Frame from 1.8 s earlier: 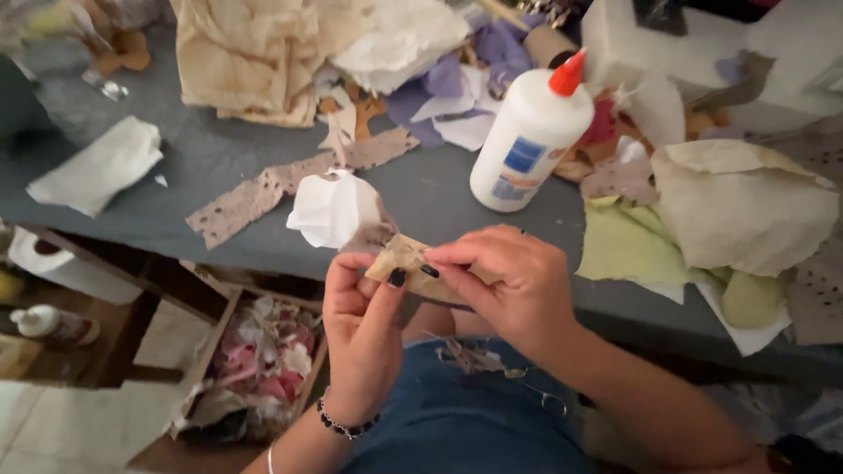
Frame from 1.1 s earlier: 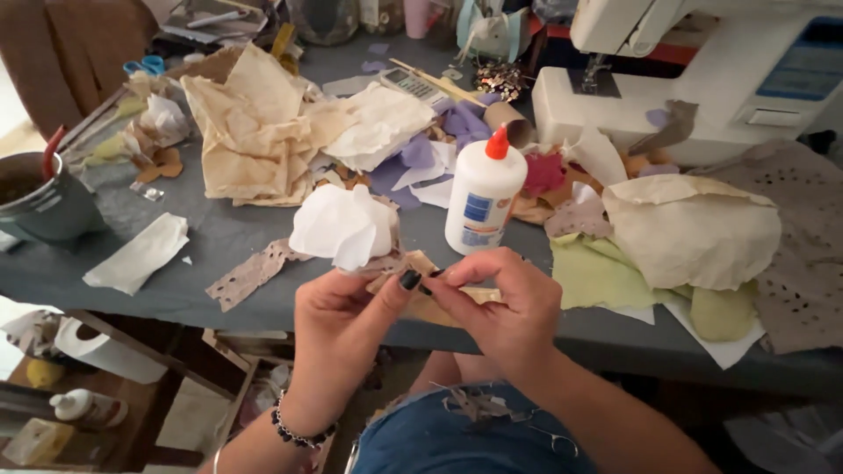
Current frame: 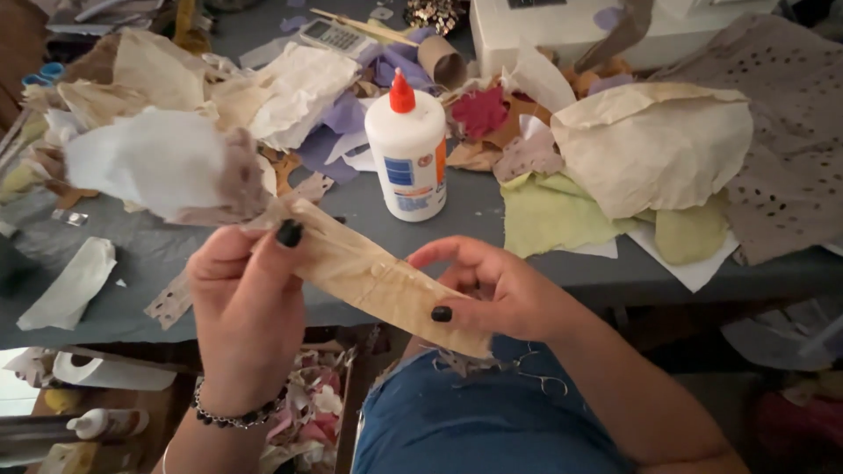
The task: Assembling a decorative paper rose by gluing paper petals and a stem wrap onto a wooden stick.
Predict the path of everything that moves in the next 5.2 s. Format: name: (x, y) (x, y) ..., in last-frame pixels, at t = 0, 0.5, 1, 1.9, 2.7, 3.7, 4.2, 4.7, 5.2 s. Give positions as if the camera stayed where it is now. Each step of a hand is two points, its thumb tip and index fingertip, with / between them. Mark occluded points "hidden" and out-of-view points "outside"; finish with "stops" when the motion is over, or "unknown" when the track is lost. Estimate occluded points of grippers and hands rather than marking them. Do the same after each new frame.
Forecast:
white rose with beige wrapped stem: (270, 213) (244, 231) (248, 235) (326, 255) (300, 238) (300, 234) (317, 254) (299, 249) (375, 271)
left hand: (292, 236)/(290, 263) (255, 248)/(259, 273) (268, 256)/(271, 254) (306, 282)/(332, 290) (394, 258)/(400, 267) (396, 254)/(437, 263) (410, 279)/(419, 279) (394, 275)/(432, 263) (351, 248)/(337, 262)
right hand: (441, 306)/(412, 263) (478, 302)/(471, 260) (487, 293)/(488, 264) (493, 256)/(485, 253) (492, 266)/(475, 252) (492, 270)/(470, 257) (500, 270)/(474, 263) (452, 250)/(421, 218) (410, 267)/(403, 250)

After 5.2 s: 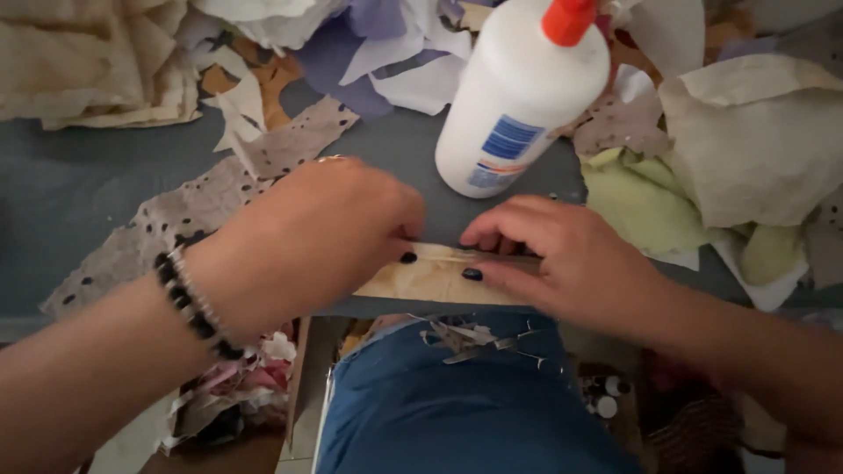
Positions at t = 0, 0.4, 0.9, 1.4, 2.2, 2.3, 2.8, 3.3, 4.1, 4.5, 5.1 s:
white rose with beige wrapped stem: (428, 273) (416, 279) (397, 275) (404, 286) (379, 280) (381, 284) (397, 279) (416, 289) (506, 322) (587, 292) (550, 295)
left hand: (396, 235)/(374, 255) (375, 235)/(393, 260) (380, 272)/(381, 239) (369, 253)/(379, 270) (367, 252)/(364, 257) (362, 241)/(353, 271) (348, 247)/(352, 272) (371, 251)/(368, 277) (529, 346)/(605, 365) (614, 373)/(603, 319) (586, 333)/(573, 341)
right hand: (478, 271)/(465, 243) (460, 273)/(446, 244) (453, 272)/(441, 266) (454, 287)/(437, 268) (425, 272)/(412, 272) (425, 274)/(410, 272) (446, 294)/(426, 286) (429, 283)/(416, 280) (528, 331)/(512, 320) (595, 359)/(576, 337) (561, 330)/(558, 312)

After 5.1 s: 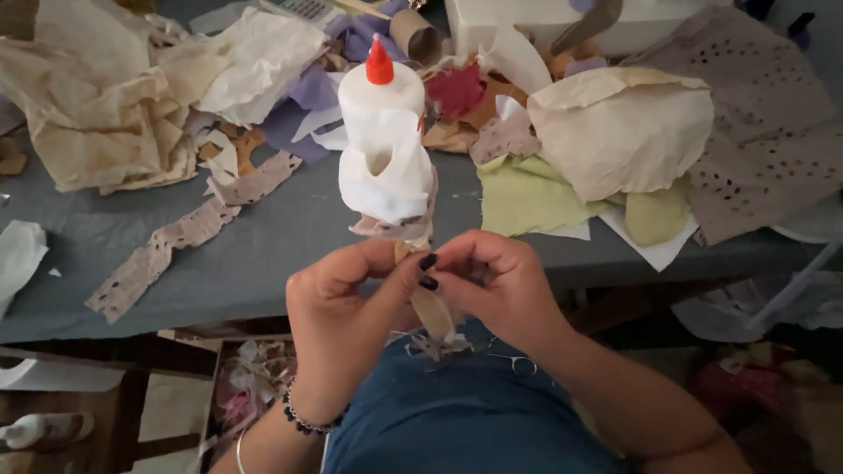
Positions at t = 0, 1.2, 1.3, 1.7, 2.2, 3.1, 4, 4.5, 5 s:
white rose with beige wrapped stem: (406, 245) (348, 180) (349, 184) (331, 168) (327, 171) (311, 200) (364, 214) (306, 162) (184, 209)
left hand: (416, 259)/(412, 268) (413, 282)/(408, 250) (421, 285)/(420, 260) (416, 272)/(416, 250) (415, 275)/(417, 255) (410, 275)/(411, 238) (423, 289)/(436, 258) (399, 274)/(418, 237) (339, 262)/(354, 233)
right hand: (434, 278)/(432, 266) (449, 314)/(444, 302) (450, 310)/(446, 298) (463, 316)/(464, 312) (458, 319)/(444, 304) (450, 316)/(458, 309) (448, 329)/(456, 320) (463, 333)/(460, 342) (461, 419)/(472, 399)

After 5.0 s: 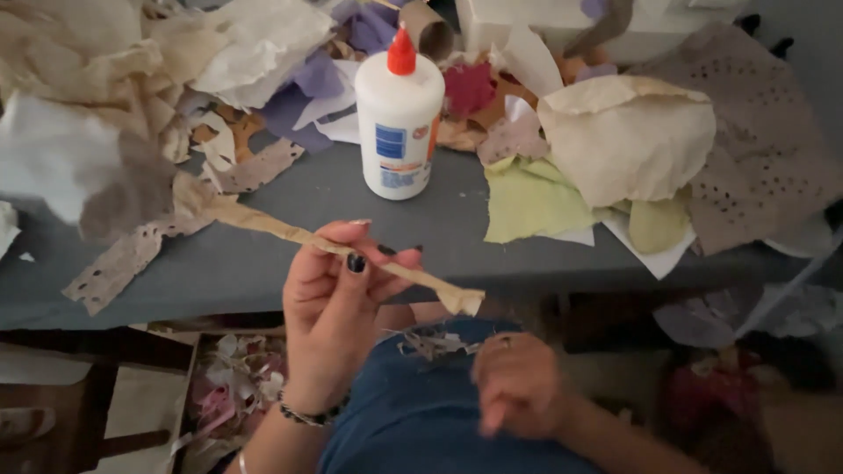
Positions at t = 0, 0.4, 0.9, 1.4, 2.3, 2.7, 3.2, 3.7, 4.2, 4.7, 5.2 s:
white rose with beige wrapped stem: (195, 199) (237, 234) (328, 170) (363, 149) (469, 223) (457, 245) (459, 256) (446, 270) (451, 276) (459, 273) (453, 255)
left hand: (354, 262)/(370, 233) (386, 290)/(400, 260) (405, 308)/(433, 259) (450, 319)/(464, 309) (441, 349)/(462, 345) (441, 319)/(442, 260) (437, 318)/(453, 334) (432, 309)/(447, 338) (442, 315)/(462, 312) (454, 305)/(470, 311) (442, 282)/(436, 285)
right hand: (469, 429)/(478, 408) (459, 311)/(456, 286) (460, 367)/(448, 390) (466, 341)/(452, 360) (472, 264)/(444, 246) (451, 269)/(434, 253) (457, 286)/(438, 289) (448, 295)/(424, 294) (445, 297)/(432, 277) (456, 296)/(441, 275) (452, 264)/(448, 245)

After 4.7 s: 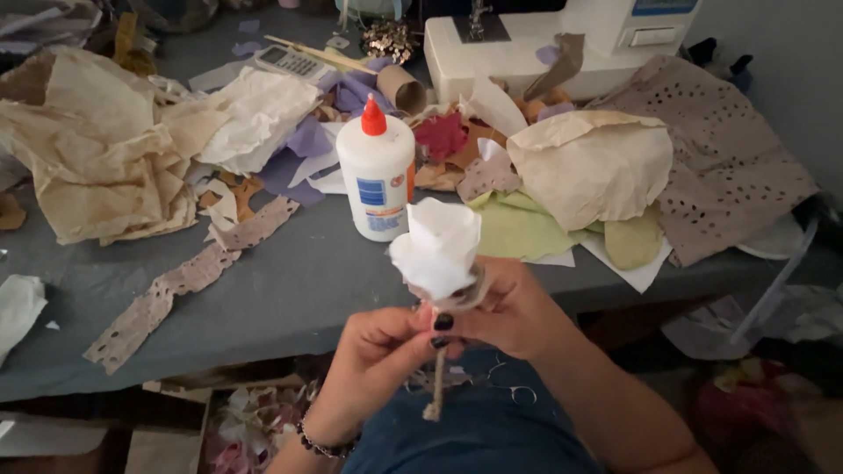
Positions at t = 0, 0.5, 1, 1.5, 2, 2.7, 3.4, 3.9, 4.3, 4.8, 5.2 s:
white rose with beige wrapped stem: (441, 303) (434, 287) (451, 288) (443, 270) (445, 259) (449, 276) (371, 253) (366, 261) (340, 265) (361, 288) (365, 274)
left hand: (439, 334)/(456, 339) (429, 314)/(424, 317) (446, 328)/(462, 333) (443, 298)/(439, 292) (446, 295)/(445, 285) (446, 318)/(460, 314) (411, 287)/(425, 284) (408, 300)/(424, 308) (388, 289)/(401, 287) (399, 304)/(411, 301) (406, 319)/(414, 320)
right hand: (438, 326)/(424, 307) (431, 296)/(426, 279) (454, 304)/(439, 295) (447, 277)/(451, 268) (440, 264)/(453, 273) (442, 289)/(427, 289) (470, 275)/(455, 245) (442, 334)/(436, 354) (447, 340)/(442, 305) (427, 316)/(443, 316) (445, 357)/(445, 376)

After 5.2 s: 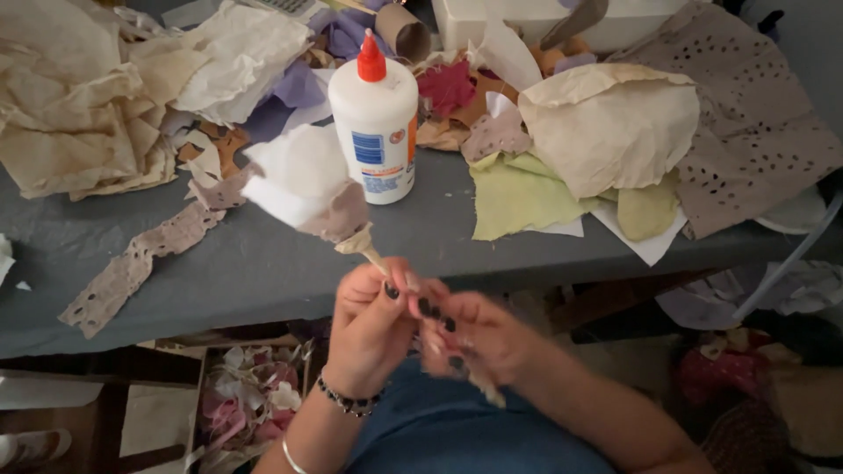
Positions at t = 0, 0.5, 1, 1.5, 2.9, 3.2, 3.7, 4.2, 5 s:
white rose with beige wrapped stem: (358, 241) (242, 226) (308, 274) (330, 252) (138, 236) (225, 249) (235, 194) (248, 201) (123, 313)
left hand: (403, 291)/(411, 292) (312, 243)/(320, 232) (367, 284)/(379, 282) (357, 301)/(391, 301) (310, 263)/(300, 262) (360, 289)/(368, 290) (352, 301)/(358, 301) (429, 336)/(437, 327) (394, 308)/(400, 294)
right hand: (443, 329)/(442, 348) (520, 362)/(458, 378) (422, 295)/(421, 277) (427, 358)/(422, 388) (428, 364)/(437, 351) (421, 309)/(425, 290) (444, 365)/(443, 392) (440, 347)/(444, 380) (414, 323)/(434, 304)

